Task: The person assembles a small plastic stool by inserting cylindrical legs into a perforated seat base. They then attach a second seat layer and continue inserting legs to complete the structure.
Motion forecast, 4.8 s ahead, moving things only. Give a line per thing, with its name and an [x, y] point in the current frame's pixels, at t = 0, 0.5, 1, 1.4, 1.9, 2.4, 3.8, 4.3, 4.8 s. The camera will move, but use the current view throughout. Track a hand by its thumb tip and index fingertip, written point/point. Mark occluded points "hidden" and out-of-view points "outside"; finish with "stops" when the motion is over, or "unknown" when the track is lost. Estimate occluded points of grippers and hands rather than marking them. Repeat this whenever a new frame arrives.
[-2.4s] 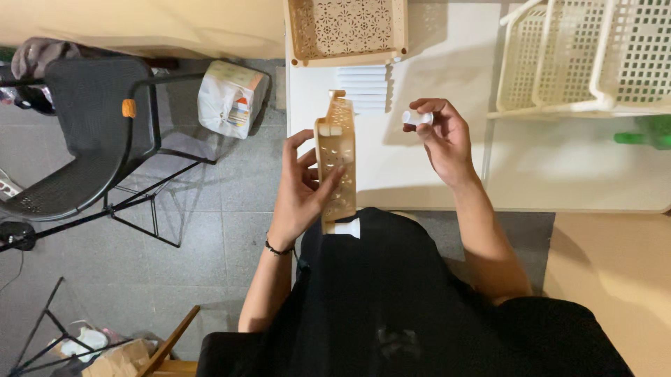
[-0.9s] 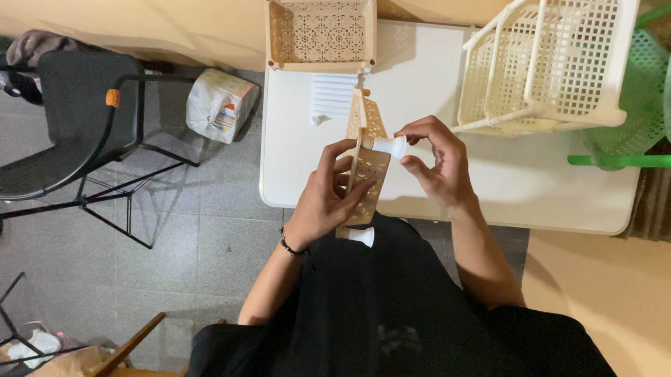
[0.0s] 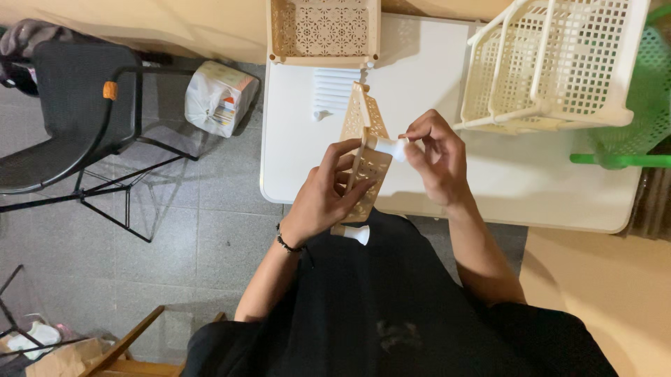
tan perforated plastic tray: [364, 155] [367, 152] [367, 134] [363, 119] [379, 121] [341, 135] [320, 146] [354, 156] [369, 165]
short white flared foot: [392, 149] [397, 149] [392, 149] [375, 149] [419, 208] [350, 228] [317, 226] [333, 245] [345, 257]
short white flared foot: [319, 114] [319, 114] [319, 114] [319, 114] hidden hidden [394, 114] [401, 168] [412, 195]
left hand: [373, 185]/[362, 142] [375, 184]/[364, 140] [370, 182]/[354, 143] [369, 182]/[340, 153] [320, 143]/[321, 103] [320, 98]/[289, 69] [327, 150]/[310, 121] [360, 178]/[347, 142] [376, 192]/[362, 158]
right hand: [407, 142]/[412, 147] [389, 166]/[401, 138] [438, 123]/[420, 108] [389, 143]/[366, 136] [385, 126]/[359, 120] [378, 106]/[350, 107] [397, 118]/[391, 109] [393, 161]/[395, 140] [396, 176]/[401, 161]

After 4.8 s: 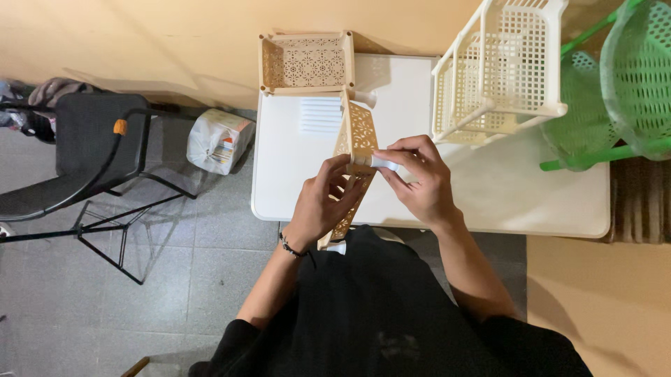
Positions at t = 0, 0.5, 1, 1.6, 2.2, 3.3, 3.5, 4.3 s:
tan perforated plastic tray: [353, 162] [353, 165] [351, 166] [347, 158] [348, 151] [344, 147] [339, 153] [352, 178]
short white flared foot: [337, 248] [338, 253] [336, 255] [327, 245] [322, 240] hidden hidden hidden
short white flared foot: [384, 161] [378, 168] [378, 173] [383, 173] [377, 166] [398, 168] [403, 186] hidden
left hand: [361, 186]/[347, 156] [360, 190]/[346, 158] [360, 194]/[348, 162] [357, 190]/[345, 161] [360, 188]/[351, 160] [367, 184]/[377, 164] [371, 194]/[388, 174] [302, 183]/[302, 179]
right hand: [378, 170]/[379, 152] [381, 179]/[393, 155] [382, 182]/[391, 155] [395, 173]/[389, 162] [387, 177]/[390, 155] [420, 153]/[397, 153] [412, 153]/[398, 146] [397, 190]/[393, 172]

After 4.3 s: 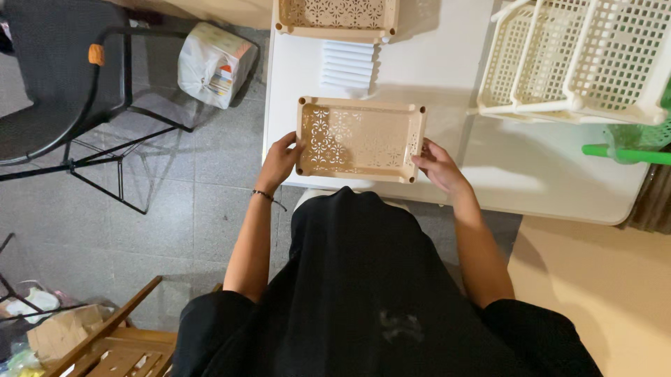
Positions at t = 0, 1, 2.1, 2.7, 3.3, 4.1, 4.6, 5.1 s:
tan perforated plastic tray: [361, 139] [355, 144] [356, 153] [360, 144] [363, 142] [375, 102] [370, 93] [367, 81]
white plastic tube leg: [345, 87] [345, 87] [396, 108] [410, 123] [418, 138] [419, 142] [422, 155] [415, 150]
white plastic tube leg: [346, 80] [346, 80] [300, 130] [309, 136] [316, 181] hidden hidden hidden
left hand: [304, 143]/[304, 137] [324, 94]/[315, 85] [325, 138]/[293, 123] [324, 142]/[315, 116] [337, 143]/[323, 108] [379, 145]/[343, 112] [382, 149]/[349, 116] [378, 146]/[343, 116]
right hand: [411, 157]/[407, 135] [380, 95]/[383, 88] [388, 122]/[381, 111] [408, 142]/[402, 130] [425, 148]/[419, 147] [419, 153]/[429, 136] [416, 158]/[421, 146] [421, 160]/[419, 141]

